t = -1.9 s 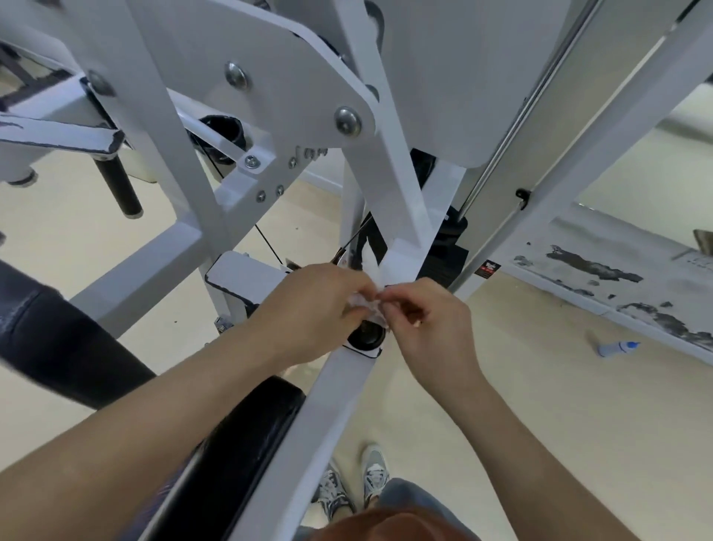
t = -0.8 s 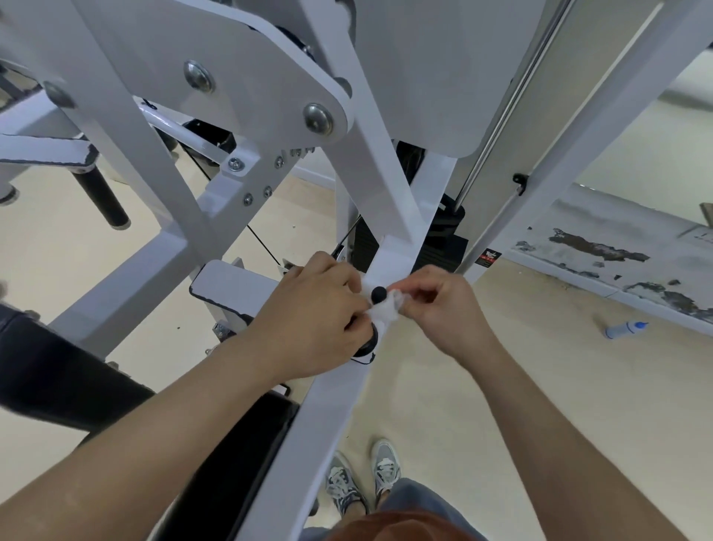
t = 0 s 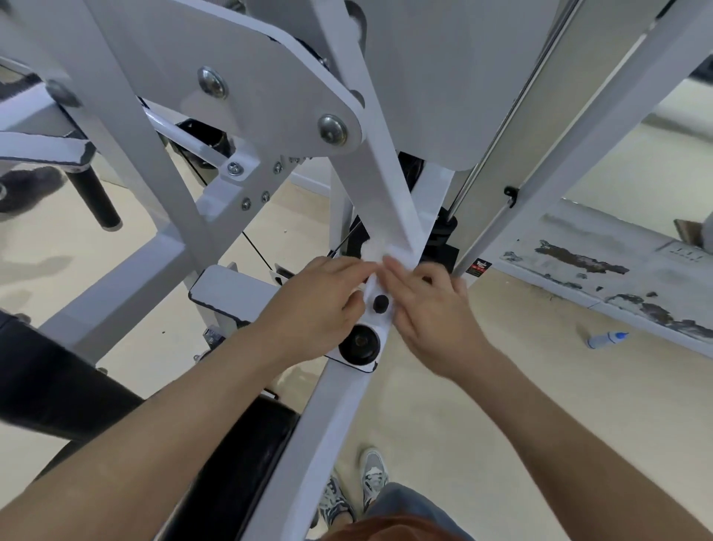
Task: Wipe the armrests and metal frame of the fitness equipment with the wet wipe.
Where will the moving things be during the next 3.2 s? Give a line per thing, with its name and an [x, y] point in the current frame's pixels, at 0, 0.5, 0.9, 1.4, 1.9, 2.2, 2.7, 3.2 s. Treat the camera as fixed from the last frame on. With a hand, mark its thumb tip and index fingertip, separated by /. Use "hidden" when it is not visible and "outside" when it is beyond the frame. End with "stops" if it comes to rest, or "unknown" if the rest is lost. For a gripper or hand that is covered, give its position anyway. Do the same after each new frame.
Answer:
white wet wipe: [375, 259] [377, 287] [366, 395] [328, 372] [316, 413] [311, 452] [300, 533] outside
left hand: [359, 289]/[378, 262] [346, 297]/[366, 279] [348, 371]/[366, 371] [287, 463]/[318, 398] outside/[270, 500] outside/[268, 522] outside outside
right hand: [397, 310]/[381, 272] [397, 338]/[385, 308] [372, 431]/[354, 409] [367, 421]/[339, 368] [346, 454]/[311, 405] outside outside outside

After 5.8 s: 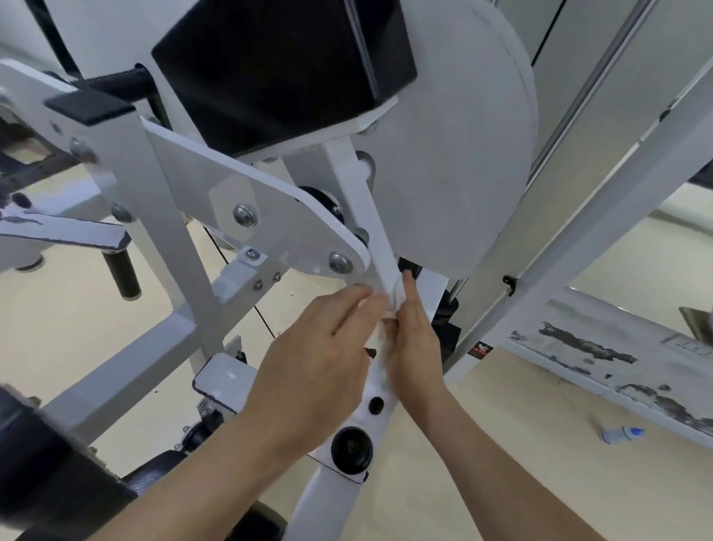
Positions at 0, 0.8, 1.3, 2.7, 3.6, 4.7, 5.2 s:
white wet wipe: [391, 303] [368, 215] [275, 237] [170, 182] [145, 237] [109, 142] [136, 196]
left hand: [347, 329]/[376, 289] [336, 260]/[321, 228] [272, 262]/[280, 215] [211, 273]/[177, 217] [87, 210]/[107, 214] [129, 137]/[54, 94] [157, 190]/[129, 180]
right hand: [387, 308]/[398, 264] [361, 233]/[336, 210] [286, 219]/[290, 221] [202, 230]/[189, 191] [121, 178]/[122, 196] [131, 107]/[140, 115] [163, 225]/[155, 181]

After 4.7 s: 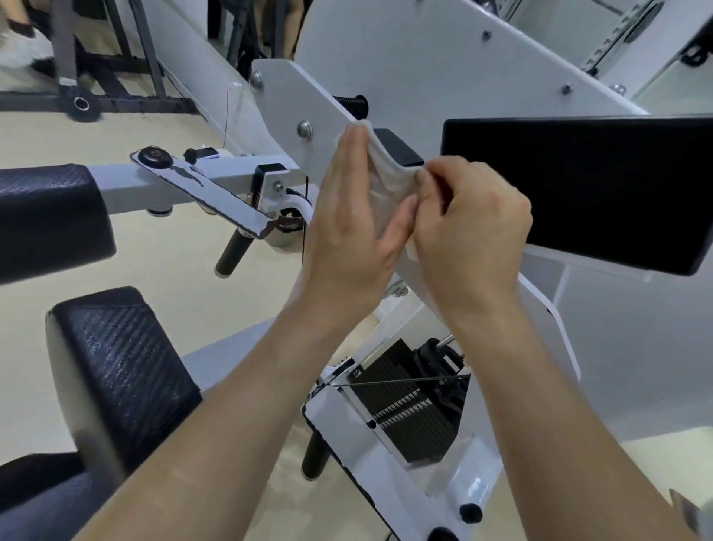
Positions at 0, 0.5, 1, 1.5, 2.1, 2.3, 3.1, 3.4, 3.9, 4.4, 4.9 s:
white wet wipe: [387, 182] [357, 224] [349, 238] hidden hidden hidden [279, 355] [226, 368] [221, 330] [263, 340] [304, 350]
left hand: [414, 189]/[365, 125] [383, 230]/[341, 201] [368, 250]/[329, 226] [309, 316]/[294, 302] [343, 300]/[310, 279] [292, 339]/[279, 306] [254, 365]/[249, 307] [222, 344]/[204, 327] [192, 322]/[186, 330] [199, 325]/[199, 326] [295, 332]/[297, 310]
right hand: [432, 167]/[426, 172] [379, 264]/[382, 220] [363, 299]/[363, 243] [324, 346]/[306, 313] [318, 345]/[313, 304] [309, 379]/[299, 379] [293, 355]/[255, 319] [244, 360]/[203, 313] [192, 405]/[175, 333] [189, 415]/[164, 361] [301, 349]/[292, 357]

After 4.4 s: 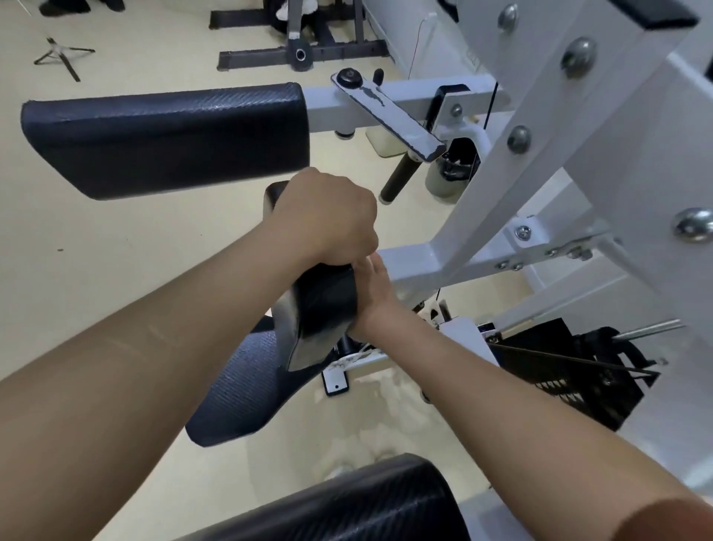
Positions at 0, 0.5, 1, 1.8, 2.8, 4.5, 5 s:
white wet wipe: [411, 261] [449, 280] [489, 300] [484, 290] [570, 491] outside outside
left hand: [362, 224]/[362, 229] [445, 257]/[451, 238] [479, 277]/[472, 271] [475, 283]/[495, 292] [510, 392]/[532, 391] outside outside/[710, 498]
right hand: [341, 304]/[331, 257] [446, 279]/[435, 284] [500, 281]/[509, 272] [493, 300]/[473, 271] outside/[549, 504] [658, 494]/[691, 442] [652, 506]/[707, 472]

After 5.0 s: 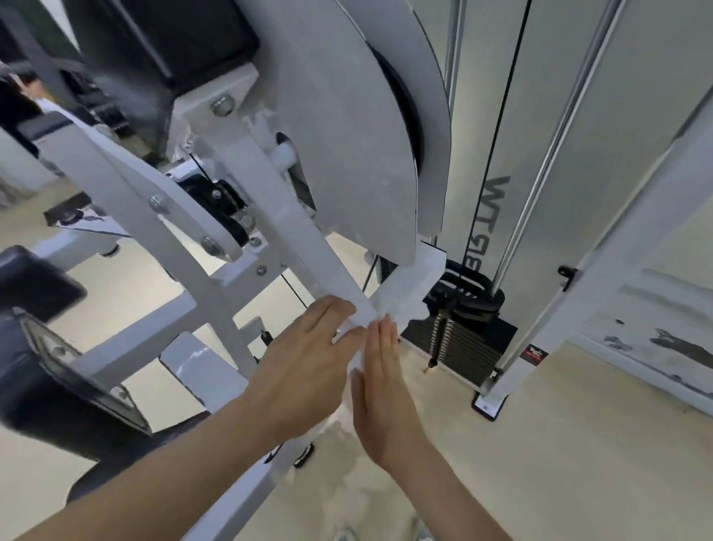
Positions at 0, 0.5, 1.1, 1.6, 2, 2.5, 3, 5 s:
white wet wipe: [377, 307] [290, 169] outside outside [66, 38] [116, 57] [98, 82] [363, 172]
left hand: [330, 352]/[350, 338] [236, 238]/[254, 205] [40, 53]/[63, 0] [60, 56]/[104, 59] [73, 74]/[90, 47] [51, 85]/[94, 71] outside/[145, 29] [391, 285]/[373, 186]
right hand: [359, 368]/[377, 321] [272, 231]/[263, 194] outside [45, 20]/[119, 38] [101, 76]/[87, 22] [134, 133]/[150, 121] [60, 44]/[100, 52] [439, 203]/[387, 169]

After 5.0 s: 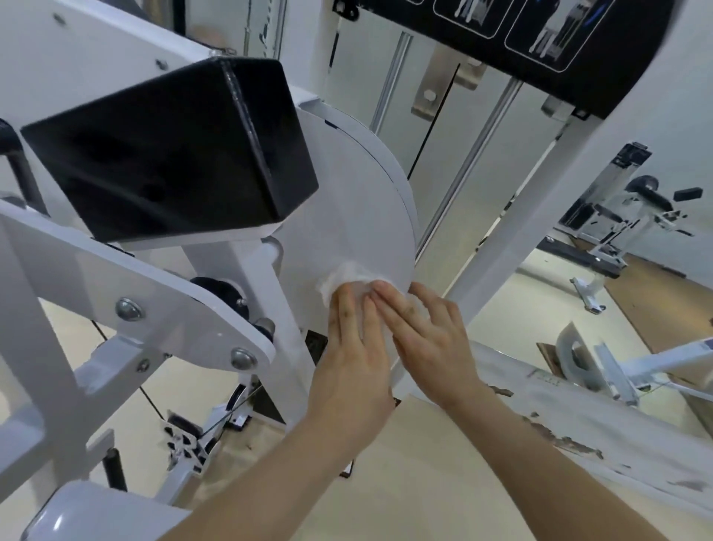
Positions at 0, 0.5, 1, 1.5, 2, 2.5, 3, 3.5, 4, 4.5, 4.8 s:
white wet wipe: [351, 279] [417, 204] [384, 327] [350, 330] [356, 343] [359, 307] [321, 283] [268, 298] [248, 295] [241, 307] [268, 322]
left hand: [376, 372]/[363, 292] [400, 227]/[395, 211] [407, 377]/[416, 346] [376, 370]/[364, 325] [362, 383]/[355, 338] [358, 349]/[359, 340] [353, 335]/[343, 311] [354, 332]/[360, 332] [355, 325]/[357, 340] [354, 321]/[355, 343] [354, 313]/[355, 342]
right hand: [410, 307]/[382, 283] [443, 236]/[421, 220] [390, 332]/[385, 341] [350, 356]/[340, 344] [363, 346]/[349, 339] [354, 291]/[353, 293] [313, 267]/[312, 271] [281, 300]/[263, 303] [256, 302]/[256, 309] [250, 300]/[232, 292] [270, 319]/[251, 318]

